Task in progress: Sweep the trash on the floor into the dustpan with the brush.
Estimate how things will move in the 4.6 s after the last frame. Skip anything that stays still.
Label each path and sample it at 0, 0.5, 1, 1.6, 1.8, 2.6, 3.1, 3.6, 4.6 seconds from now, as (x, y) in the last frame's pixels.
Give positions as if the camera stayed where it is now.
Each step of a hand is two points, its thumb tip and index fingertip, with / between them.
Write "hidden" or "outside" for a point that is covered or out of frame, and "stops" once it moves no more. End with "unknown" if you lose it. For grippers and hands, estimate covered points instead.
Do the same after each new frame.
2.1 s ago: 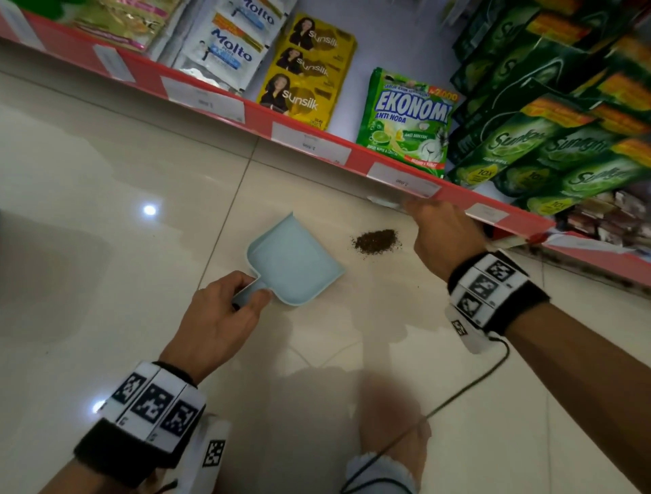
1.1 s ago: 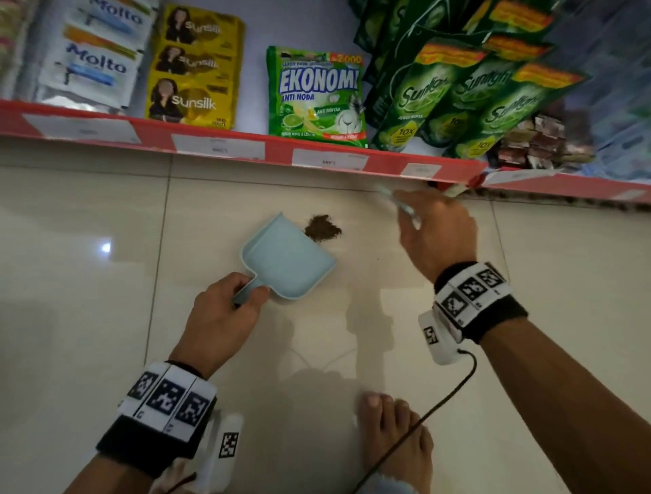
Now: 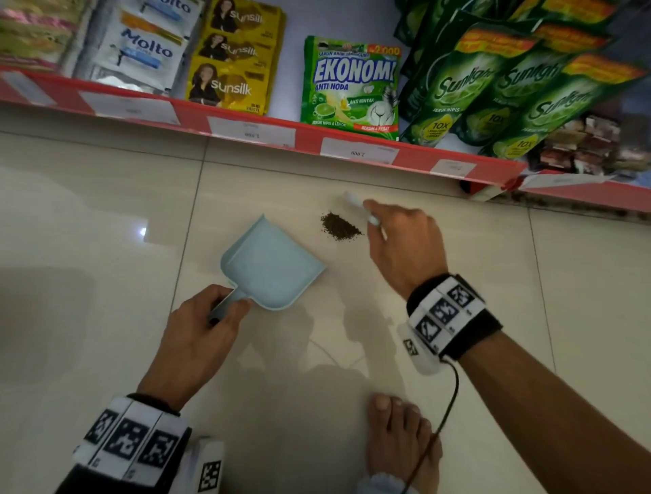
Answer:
light blue dustpan: (270, 266) (255, 272) (259, 275) (259, 275) (270, 280) (273, 279) (292, 288) (326, 275) (326, 277)
small light blue hand brush: (361, 209) (338, 218) (327, 213) (337, 226) (374, 226) (397, 185) (372, 234) (368, 239) (358, 242)
pile of brown grounds: (340, 227) (338, 229) (336, 231) (333, 235) (354, 241) (355, 239) (356, 243) (352, 243) (336, 262)
left hand: (246, 296)/(240, 314) (232, 302)/(225, 321) (235, 307)/(228, 326) (235, 306)/(231, 321) (245, 310)/(241, 325) (249, 308)/(244, 323) (267, 316)/(260, 333) (303, 295)/(289, 316) (310, 297)/(288, 314)
right hand: (373, 221)/(363, 205) (365, 230)/(341, 213) (348, 227)/(326, 215) (360, 235)/(337, 228) (401, 226)/(382, 214) (407, 194)/(405, 196) (392, 238)/(377, 225) (378, 250)/(371, 244) (367, 247)/(361, 250)

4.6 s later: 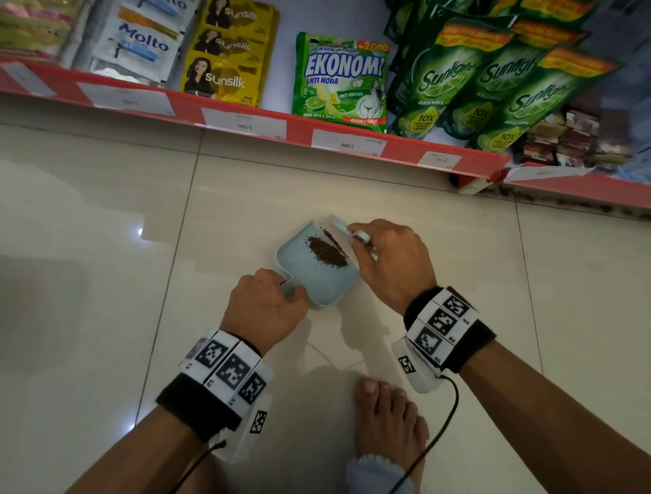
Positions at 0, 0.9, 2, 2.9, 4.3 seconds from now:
light blue dustpan: (316, 265) (310, 267) (212, 308) (258, 292) (265, 291)
small light blue hand brush: (347, 230) (358, 202) (305, 250) (372, 202) (302, 214)
pile of brown grounds: (327, 252) (313, 260) (219, 294) (265, 280) (270, 281)
left hand: (301, 284)/(278, 301) (290, 288)/(278, 310) (177, 349)/(180, 373) (213, 332)/(207, 355) (231, 324)/(228, 344)
right hand: (355, 235)/(350, 238) (369, 205)/(360, 200) (312, 238)/(311, 232) (381, 191)/(381, 181) (326, 222)/(303, 211)

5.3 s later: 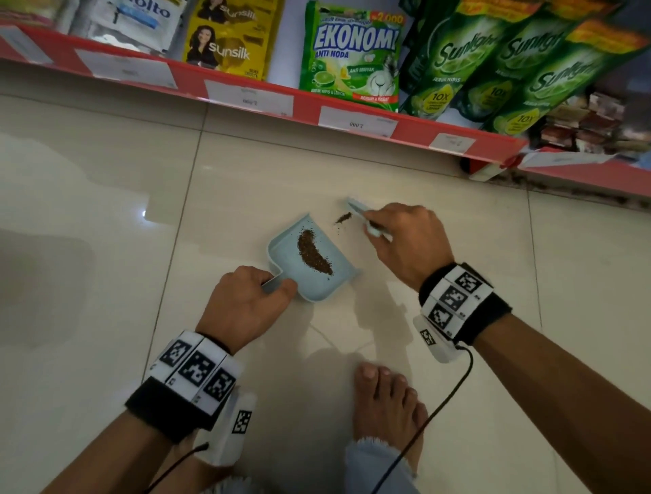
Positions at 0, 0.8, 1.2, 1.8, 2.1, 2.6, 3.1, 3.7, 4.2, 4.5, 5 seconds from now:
light blue dustpan: (310, 260) (316, 257) (314, 259) (310, 261) (307, 263) (301, 265) (297, 268) (292, 271) (284, 275) (278, 278) (276, 279)
small light blue hand brush: (363, 213) (340, 234) (343, 231) (339, 226) (332, 242) (333, 224) (337, 229) (319, 242) (319, 229) (301, 254) (303, 264)
pile of brown grounds: (313, 254) (319, 251) (315, 254) (312, 256) (309, 258) (304, 260) (299, 262) (293, 265) (286, 269) (281, 272) (279, 272)
left hand: (289, 278)/(270, 300) (300, 274)/(280, 297) (298, 275)/(282, 292) (293, 278)/(278, 298) (289, 279)/(275, 298) (283, 282)/(267, 303) (280, 283)/(263, 304) (271, 288)/(257, 308) (266, 292)/(249, 313) (261, 296)/(236, 321) (258, 296)/(243, 317)
right hand: (370, 224)/(364, 218) (345, 234)/(344, 239) (348, 232)/(350, 239) (348, 224)/(348, 227) (337, 234)/(337, 240) (341, 220)/(339, 221) (338, 231)/(343, 239) (322, 238)/(328, 246) (326, 225)/(325, 231) (304, 259)/(309, 263) (304, 267)/(305, 268)

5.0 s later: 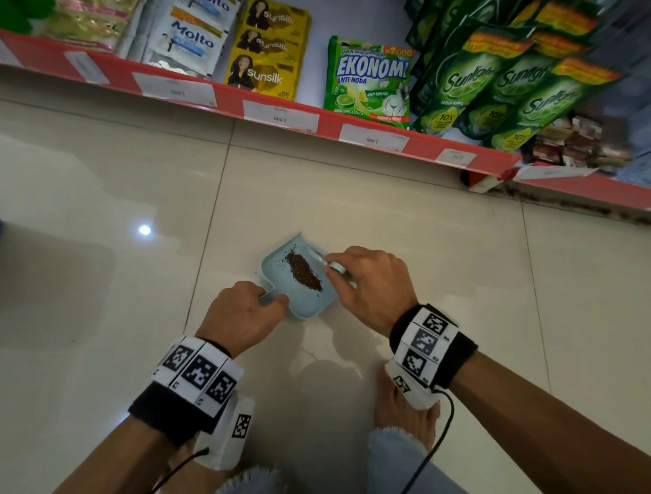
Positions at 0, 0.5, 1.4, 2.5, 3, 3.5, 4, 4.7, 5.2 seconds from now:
light blue dustpan: (299, 277) (357, 246) (518, 222) (507, 226) (505, 237) (506, 238) (494, 244) (507, 252) (511, 255)
small light blue hand brush: (327, 262) (401, 233) (624, 218) (551, 195) (572, 207) (537, 204) (523, 196) (534, 208) (540, 203)
pile of brown grounds: (302, 271) (363, 241) (524, 220) (510, 221) (507, 232) (508, 233) (495, 238) (508, 247) (513, 249)
left hand: (283, 292)/(268, 313) (334, 269)/(329, 285) (496, 231)/(486, 245) (486, 242)/(491, 256) (489, 256)/(489, 271) (496, 259)/(496, 275) (484, 270)/(486, 284) (507, 280)/(490, 298) (498, 279)/(504, 294)
right hand: (329, 264)/(327, 266) (409, 234)/(401, 228) outside/(639, 216) (556, 197)/(546, 190) (603, 223)/(588, 212) (570, 224)/(551, 209) (558, 206)/(538, 201) (578, 219)/(550, 212) (577, 212)/(558, 206)

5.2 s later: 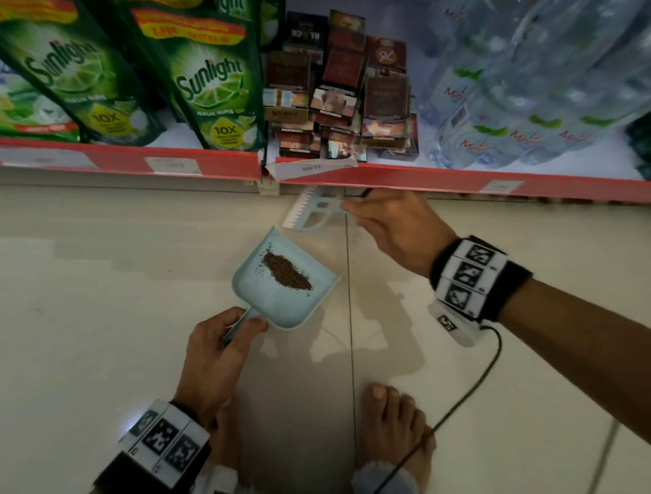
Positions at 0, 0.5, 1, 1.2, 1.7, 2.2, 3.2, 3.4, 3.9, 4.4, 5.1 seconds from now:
light blue dustpan: (283, 280) (286, 270) (293, 265) (298, 261) (312, 259) (322, 254) (321, 269) (328, 268) (329, 270) (337, 266) (366, 264)
small light blue hand brush: (315, 208) (349, 217) (349, 209) (317, 194) (379, 211) (411, 215) (349, 204) (368, 218) (361, 209) (427, 202) (486, 204)
pile of brown grounds: (286, 272) (288, 263) (296, 257) (301, 253) (315, 252) (325, 247) (324, 262) (330, 261) (333, 263) (342, 260) (372, 259)
small streak of brown grounds: hidden (366, 202) (370, 223) (372, 222) (375, 219) (371, 224) (389, 230) (389, 230) (389, 230) (419, 225) (424, 223)
left hand: (259, 317)/(262, 337) (261, 308)/(264, 323) (268, 300)/(272, 315) (272, 296)/(278, 309) (286, 295)/(290, 308) (297, 290)/(297, 305) (296, 300)/(296, 317) (303, 300)/(299, 316) (307, 299)/(304, 316) (313, 295)/(311, 311) (342, 288)/(334, 302)
right hand: (360, 215)/(345, 206) (395, 225)/(381, 215) (390, 221)/(380, 209) (356, 204)/(336, 185) (417, 221)/(405, 217) (446, 231)/(436, 227) (395, 210)/(375, 199) (407, 224)/(389, 219) (400, 216)/(384, 204) (473, 215)/(462, 202) (506, 222)/(501, 210)

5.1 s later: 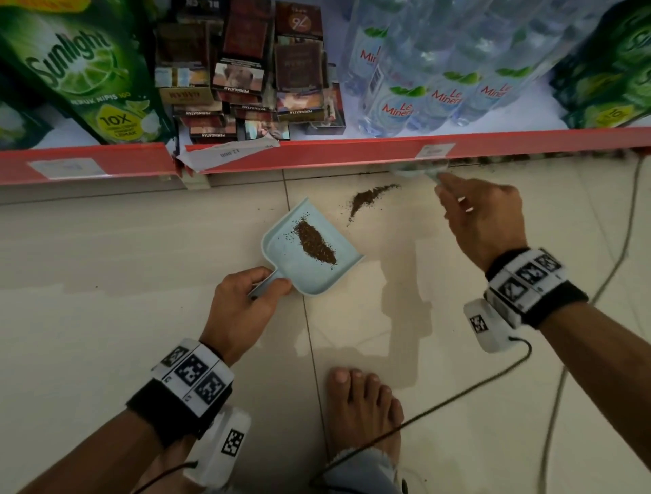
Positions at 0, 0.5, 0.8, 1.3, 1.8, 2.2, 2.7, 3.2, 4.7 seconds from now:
light blue dustpan: (309, 249) (309, 249) (309, 251) (305, 252) (287, 254) (280, 252) (257, 263) (260, 261) (248, 262)
small light blue hand brush: (422, 171) (394, 185) (376, 178) (380, 171) (309, 174) (363, 206) (287, 177) (349, 205) (331, 196)
pile of brown grounds: (314, 242) (314, 242) (315, 244) (310, 246) (292, 247) (284, 246) (261, 255) (263, 253) (250, 255)
small streak of brown grounds: (365, 199) (364, 199) (364, 199) (367, 198) (376, 196) (384, 194) (373, 198) (363, 202) (349, 212)
left hand: (285, 277)/(283, 292) (288, 275)/(284, 291) (285, 279)/(283, 295) (281, 281)/(277, 297) (263, 287)/(262, 302) (255, 286)/(252, 304) (233, 298)/(239, 316) (237, 299)/(242, 315) (225, 301)/(231, 317)
right hand: (442, 187)/(437, 175) (425, 196)/(419, 192) (400, 193)/(395, 192) (406, 182)/(403, 182) (341, 178)/(330, 171) (405, 215)/(390, 211) (359, 197)/(319, 168) (405, 211)/(368, 208) (372, 204)/(350, 200)

